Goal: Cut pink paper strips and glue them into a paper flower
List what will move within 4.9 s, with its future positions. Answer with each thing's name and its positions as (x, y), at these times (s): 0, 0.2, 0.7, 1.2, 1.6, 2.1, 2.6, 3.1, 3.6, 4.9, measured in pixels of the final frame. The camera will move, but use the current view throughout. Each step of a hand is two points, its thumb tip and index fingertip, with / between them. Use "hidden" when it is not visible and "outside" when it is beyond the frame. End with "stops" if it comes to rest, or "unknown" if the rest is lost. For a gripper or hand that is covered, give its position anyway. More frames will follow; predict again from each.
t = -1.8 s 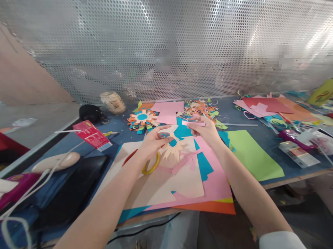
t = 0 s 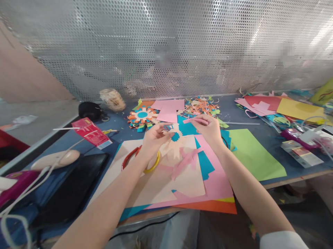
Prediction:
cream paper flower with blue center: (175, 138) (174, 137) (174, 136) (172, 131) (174, 130) (172, 129) (172, 129) (174, 129) (175, 131) (179, 139)
pink paper strip: (191, 120) (191, 120) (194, 118) (192, 118) (186, 125) (184, 131) (184, 132) (179, 132) (184, 125) (186, 127)
left hand: (175, 134)/(171, 124) (174, 133)/(168, 124) (174, 133)/(170, 129) (171, 132)/(164, 120) (168, 137)/(171, 136) (167, 136)/(170, 139) (166, 135)/(170, 138) (167, 134)/(169, 137) (175, 134)/(161, 118) (178, 136)/(168, 121)
right hand: (191, 121)/(192, 122) (192, 121)/(191, 121) (194, 120)/(193, 121) (194, 119)/(192, 119) (190, 128)/(183, 126) (185, 132)/(180, 131) (184, 132)/(179, 132) (185, 132)/(180, 132) (186, 127)/(183, 120) (184, 126)/(183, 130)

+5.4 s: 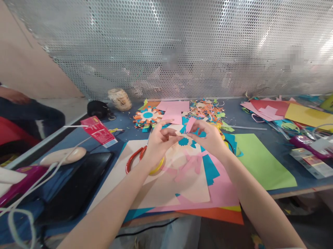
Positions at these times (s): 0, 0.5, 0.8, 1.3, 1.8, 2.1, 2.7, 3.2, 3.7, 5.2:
cream paper flower with blue center: (184, 141) (184, 142) (184, 142) (184, 142) (185, 137) (181, 137) (178, 127) (174, 126) hidden (163, 124)
pink paper strip: (190, 124) (193, 131) (192, 134) (191, 129) (195, 129) (192, 139) (186, 140) (184, 136) hidden (178, 133)
yellow hot glue gun: (216, 126) (216, 126) (216, 126) (216, 126) (216, 126) (216, 126) (216, 126) (210, 126) (212, 125) (193, 119)
left hand: (183, 138)/(172, 121) (183, 138)/(173, 121) (183, 138)/(174, 121) (184, 139)/(176, 119) (177, 130)/(171, 123) (169, 125)/(183, 136) (180, 134)/(175, 133) (176, 132)/(171, 126) unknown
right hand: (188, 134)/(187, 128) (186, 135)/(185, 127) (188, 135)/(185, 128) (187, 136)/(186, 129) (191, 131)/(188, 125) (195, 131)/(186, 128) (193, 140)/(180, 139) (209, 129)/(219, 125) (211, 130)/(218, 130) (198, 131)/(200, 126)

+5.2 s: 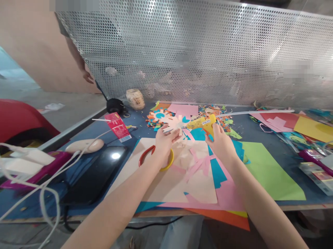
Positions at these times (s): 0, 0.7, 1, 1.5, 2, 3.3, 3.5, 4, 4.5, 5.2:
cream paper flower with blue center: (175, 125) (175, 125) (175, 125) (175, 125) (176, 125) (185, 128) (187, 130) (187, 127) (189, 128) (190, 129)
pink paper strip: (188, 135) (188, 135) (188, 135) (187, 134) (188, 135) (193, 138) (194, 140) (198, 138) stops
yellow hot glue gun: (204, 124) (204, 123) (204, 123) (205, 123) (205, 122) (225, 133) stops
left hand: (179, 130)/(168, 125) (178, 130)/(168, 124) (179, 129)/(168, 124) (178, 129)/(168, 124) (180, 130)/(170, 125) (185, 133)/(182, 132) (187, 134)/(184, 133) (189, 133)/(179, 123) (191, 135)/(180, 123) (193, 137)/(182, 126)
right hand: (207, 135)/(209, 131) (209, 133)/(209, 131) (209, 134)/(208, 130) (209, 133)/(209, 130) (208, 134)/(209, 130) (206, 137)/(199, 137) (202, 141)/(196, 141) (198, 140)/(199, 141) stops

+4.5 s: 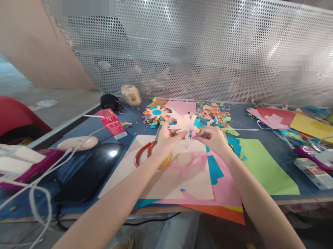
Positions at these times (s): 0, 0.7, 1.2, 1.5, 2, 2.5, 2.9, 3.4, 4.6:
cream paper flower with blue center: (185, 125) (187, 126) (187, 127) (187, 127) (188, 127) (181, 126) (193, 141) (195, 134) (194, 136)
pink paper strip: (194, 134) (194, 134) (195, 136) (195, 136) (195, 137) (195, 132) (195, 128) (195, 122) (194, 126)
left hand: (188, 132)/(177, 120) (189, 134)/(178, 122) (191, 135)/(180, 123) (192, 135)/(181, 123) (191, 135)/(181, 123) (183, 130)/(178, 123) (183, 139)/(194, 137) (182, 129)/(177, 119) (191, 138)/(186, 128)
right hand: (194, 137)/(198, 139) (196, 138)/(198, 140) (196, 136)/(198, 139) (196, 136)/(198, 140) (196, 135)/(199, 139) (203, 129)/(202, 137) (196, 136)/(199, 140) (197, 133)/(201, 134) (198, 134)/(196, 126)

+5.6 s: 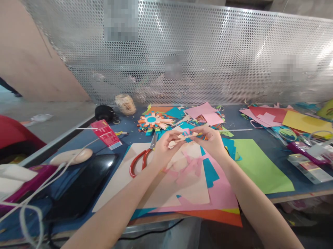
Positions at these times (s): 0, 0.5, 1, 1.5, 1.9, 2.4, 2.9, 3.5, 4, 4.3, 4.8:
cream paper flower with blue center: (188, 139) (184, 137) (182, 132) (184, 133) (186, 134) (186, 134) (186, 134) (186, 135) (185, 137) (187, 144) (189, 145)
pink paper strip: (187, 131) (184, 137) (185, 145) (187, 147) (188, 149) (188, 149) (188, 149) (191, 148) (180, 128) (187, 133) (189, 135)
left hand: (183, 142)/(179, 134) (179, 138)/(178, 135) (176, 140)/(180, 141) (179, 142)/(182, 145) (181, 144)/(184, 145) (180, 144)/(184, 146) (181, 143)/(184, 147) (182, 144)/(186, 144) (181, 138)/(180, 140) (186, 142)/(185, 144) unknown
right hand: (191, 136)/(189, 132) (191, 138)/(186, 139) (193, 134)/(194, 132) (186, 140)/(192, 144) (186, 142)/(187, 142) (185, 142)/(190, 145) (186, 140)/(188, 143) (186, 139)/(191, 144) (196, 130)/(195, 131) (187, 140)/(187, 136) (188, 138)/(190, 138)

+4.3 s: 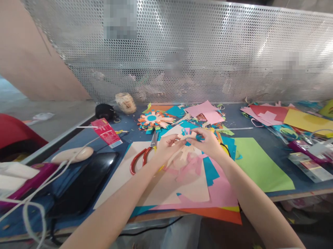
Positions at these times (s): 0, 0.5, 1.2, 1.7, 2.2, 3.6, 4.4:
cream paper flower with blue center: (187, 142) (189, 144) (189, 143) (187, 139) (185, 137) (203, 123) (202, 123)
right hand: (187, 139)/(188, 135) (188, 137)/(190, 137) (189, 136)/(190, 136) (189, 136)/(193, 136) (187, 139)/(201, 139) (206, 125)/(210, 129) (205, 126)/(210, 130)

